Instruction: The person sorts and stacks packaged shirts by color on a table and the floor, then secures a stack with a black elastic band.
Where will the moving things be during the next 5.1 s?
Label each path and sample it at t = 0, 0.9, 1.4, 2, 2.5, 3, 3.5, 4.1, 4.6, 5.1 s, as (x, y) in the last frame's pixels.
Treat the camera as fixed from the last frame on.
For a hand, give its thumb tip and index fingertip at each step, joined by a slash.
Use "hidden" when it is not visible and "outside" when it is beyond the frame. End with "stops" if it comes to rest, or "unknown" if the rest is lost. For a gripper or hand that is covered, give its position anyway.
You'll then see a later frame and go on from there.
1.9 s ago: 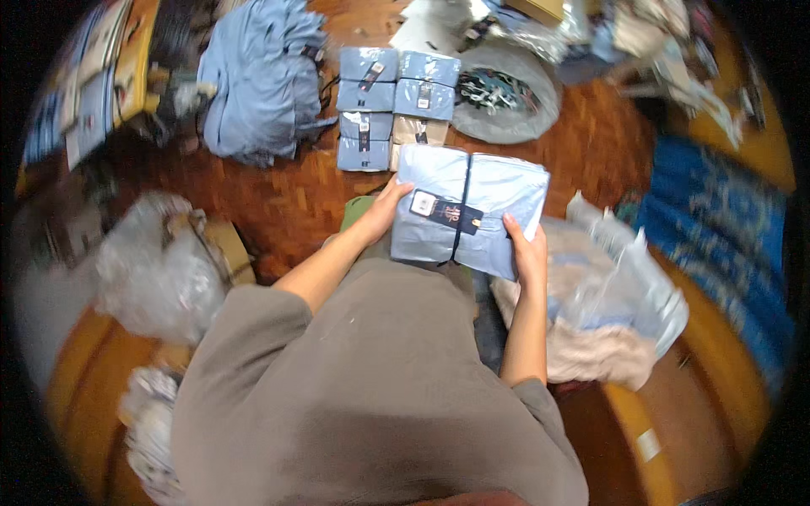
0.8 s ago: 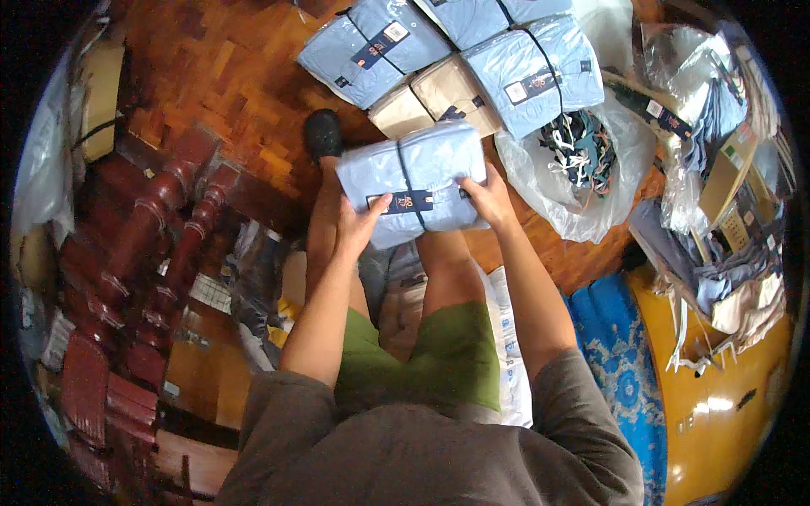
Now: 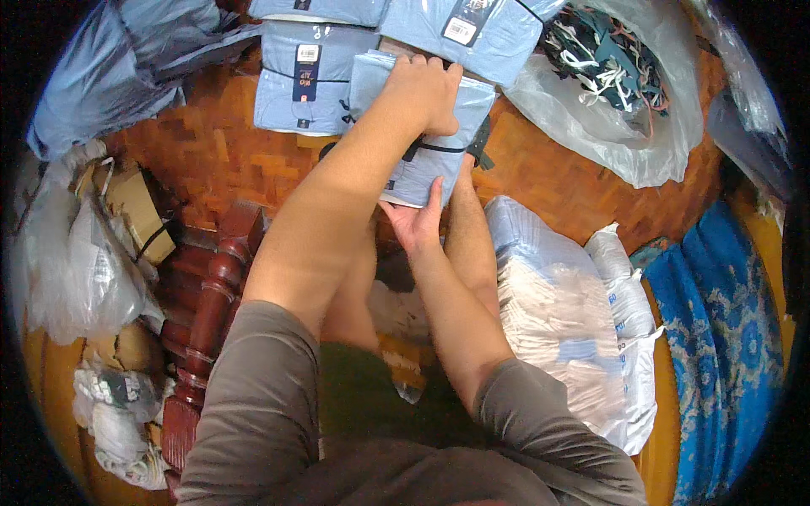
tied bundle of blue packaged shirts: (424, 133) (422, 102) (426, 91) (432, 89) (454, 134) stops
left hand: (440, 117)/(447, 70) (370, 135)/(351, 143) (393, 126)/(384, 122) (394, 128)/(395, 134) (315, 280)/(306, 254) (257, 352)/(259, 340) (60, 279)/(116, 193) unknown
right hand: (444, 177)/(410, 165) (455, 155)/(418, 148) (441, 148)/(421, 142) (443, 150)/(420, 149) (424, 379)/(433, 344) (736, 341)/(752, 297) unknown

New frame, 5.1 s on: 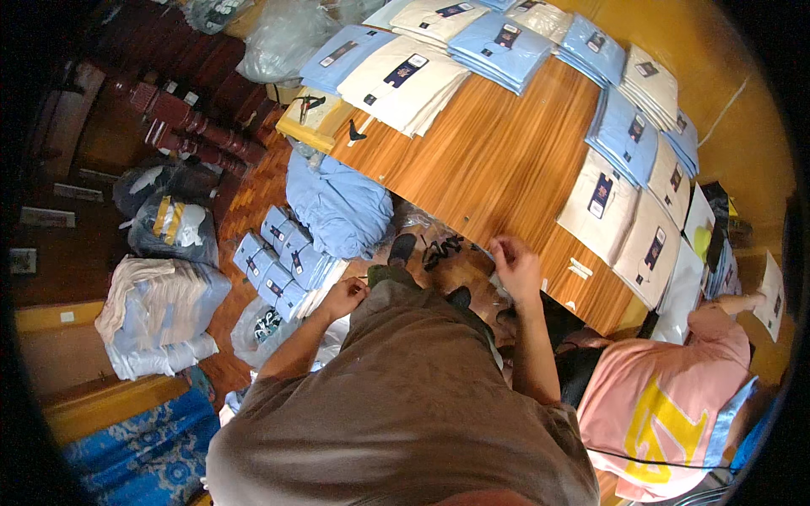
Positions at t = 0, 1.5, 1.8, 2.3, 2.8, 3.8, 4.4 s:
left hand: (368, 290)/(364, 289) (430, 213)/(420, 211) (450, 230)/(440, 230) (503, 168)/(491, 172) (482, 155)/(467, 156) (426, 132)/(392, 129) (590, 118)/(555, 101)
right hand: (497, 246)/(500, 243) (499, 233)/(506, 243) (534, 210)/(546, 214) (541, 226)/(548, 238) (505, 217)/(511, 233) (473, 200)/(482, 208) (547, 269)/(556, 284)

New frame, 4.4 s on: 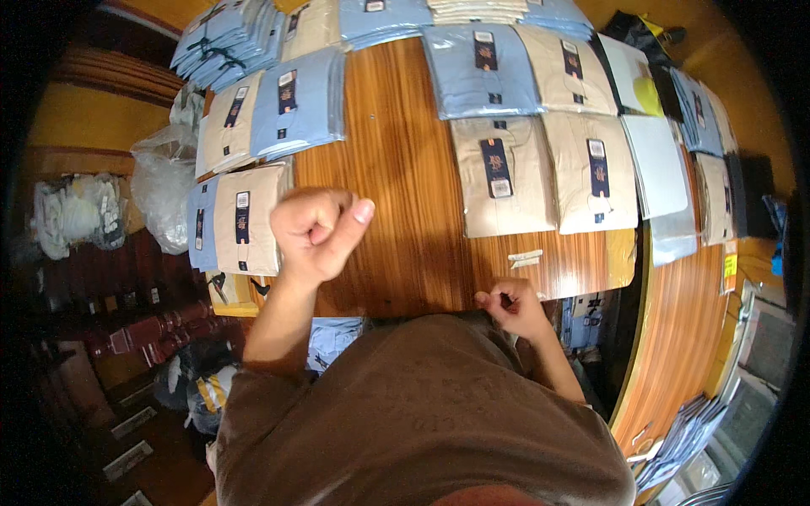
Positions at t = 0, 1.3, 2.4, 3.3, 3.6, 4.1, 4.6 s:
blue packaged shirt: (383, 14) (383, 4) (389, 87) stops
beige packaged shirt: hidden hidden (354, 12) (361, 44) (317, 217) (392, 221) (441, 228)
left hand: (365, 200)/(311, 238) (353, 288)/(341, 297) (349, 286)/(336, 294) (361, 288)/(349, 293) (317, 246)/(349, 240) (346, 227)/(350, 201) (408, 256)/(402, 232)
right hand: (482, 299)/(501, 307) (404, 21)/(404, 31) (397, 128)/(394, 143) (419, 27)/(418, 39) (405, 255)/(409, 248) (442, 260)/(438, 231) (483, 235)/(483, 226)

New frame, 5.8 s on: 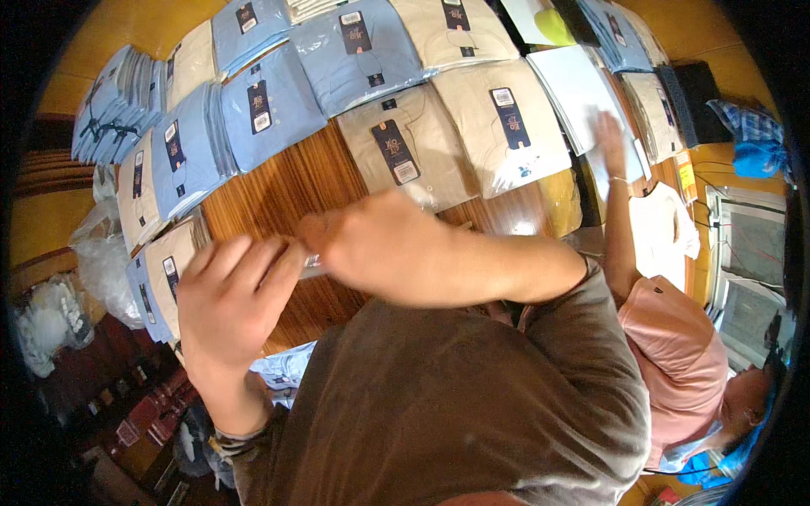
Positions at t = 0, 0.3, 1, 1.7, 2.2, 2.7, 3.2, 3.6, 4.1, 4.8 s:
beige packaged shirt: (310, 263) (384, 51) (452, 23) stops
blue packaged shirt: (251, 28) (251, 28) (251, 28) (251, 28) (251, 28) (251, 28) (250, 25) (252, 22) (199, 42) (225, 251)
left hand: (286, 273)/(291, 250) (328, 259)/(306, 227) (339, 264)/(326, 234) (217, 505)/(244, 492) outside (293, 253)/(276, 229) (290, 262)/(274, 235) (289, 262)/(274, 236) (286, 255)/(272, 232) (263, 273)/(294, 250)
right hand: (343, 254)/(327, 230) outside outside (363, 285)/(366, 275) (325, 296)/(334, 290) (258, 142)/(263, 134) (274, 29)/(277, 37) (269, 15)/(271, 21) outside (313, 197)/(293, 117)

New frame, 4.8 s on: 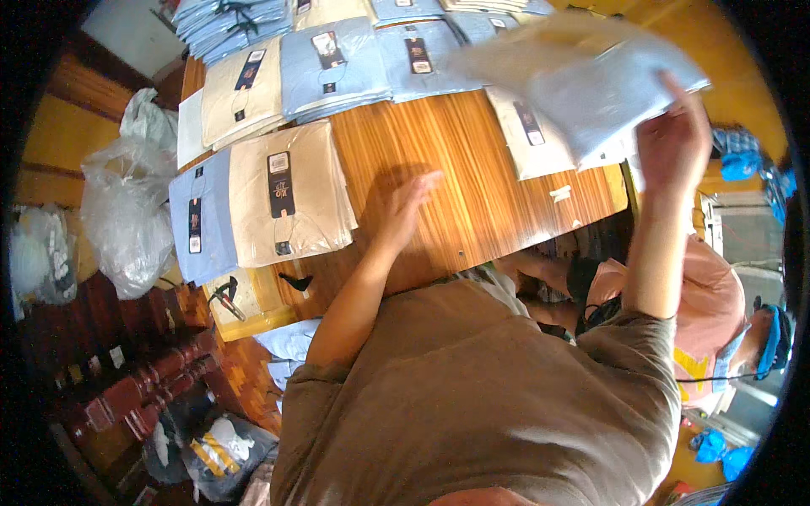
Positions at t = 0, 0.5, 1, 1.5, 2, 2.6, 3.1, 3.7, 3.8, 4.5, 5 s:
blue packaged shirt: (582, 82) (443, 193) (393, 219) (466, 184) (500, 35) (494, 41) (494, 41) (494, 41) (494, 41) (494, 41) hidden
blue packaged shirt with buttons: (406, 9) (406, 9) (406, 9) (406, 9) (406, 9) (406, 9) (406, 9) outside outside outside (483, 44)
left hand: (418, 185)/(439, 176) (409, 219)/(430, 204) (380, 257)/(389, 234) (491, 197)/(458, 190) (502, 36)/(483, 10) (465, 76)/(452, 70) (419, 196)/(406, 167) (441, 190)/(423, 163) (443, 191)/(425, 162) (389, 37)/(446, 27) (441, 33)/(432, 30)
right hand: (666, 77)/(648, 57) (525, 210)/(508, 209) (499, 73)/(487, 57) (587, 115)/(586, 68) (546, 37)/(535, 38) (552, 65)/(550, 59) (479, 68)/(468, 57) (410, 10)/(408, 16) (407, 6)/(402, 10) outside (531, 94)/(525, 93)

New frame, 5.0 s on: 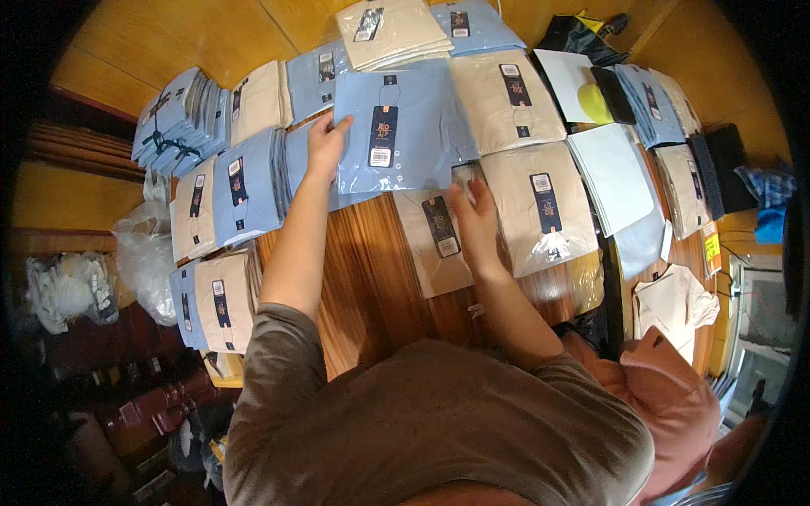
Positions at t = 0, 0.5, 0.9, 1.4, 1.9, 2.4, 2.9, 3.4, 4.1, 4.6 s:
blue packaged shirt with buttons: (395, 129) (393, 151) (387, 149) (370, 143) (383, 145) (370, 176) (364, 320) (353, 338) (359, 341) (353, 313)
stack of blue packaged shirts: (449, 120) (415, 128) (411, 119) (399, 123) (389, 125) (371, 139) (355, 301) (347, 306) (351, 311) (348, 318)
left hand: (354, 121)/(351, 114) (367, 119)/(362, 128) (360, 112)/(369, 122) (336, 116)/(341, 127) (351, 105)/(368, 118) (311, 159)/(338, 152) (315, 301)/(324, 295) (322, 342)/(303, 299) (336, 352)/(313, 311) (315, 313)/(320, 304)
right hand: (453, 189)/(459, 179) (441, 158)/(450, 149) (441, 148)/(449, 146) (432, 138)/(445, 153) (403, 138)/(425, 131) (378, 219)/(408, 154) (395, 317)/(402, 284) (382, 344)/(392, 290) (385, 347)/(399, 305) (376, 300)/(397, 282)

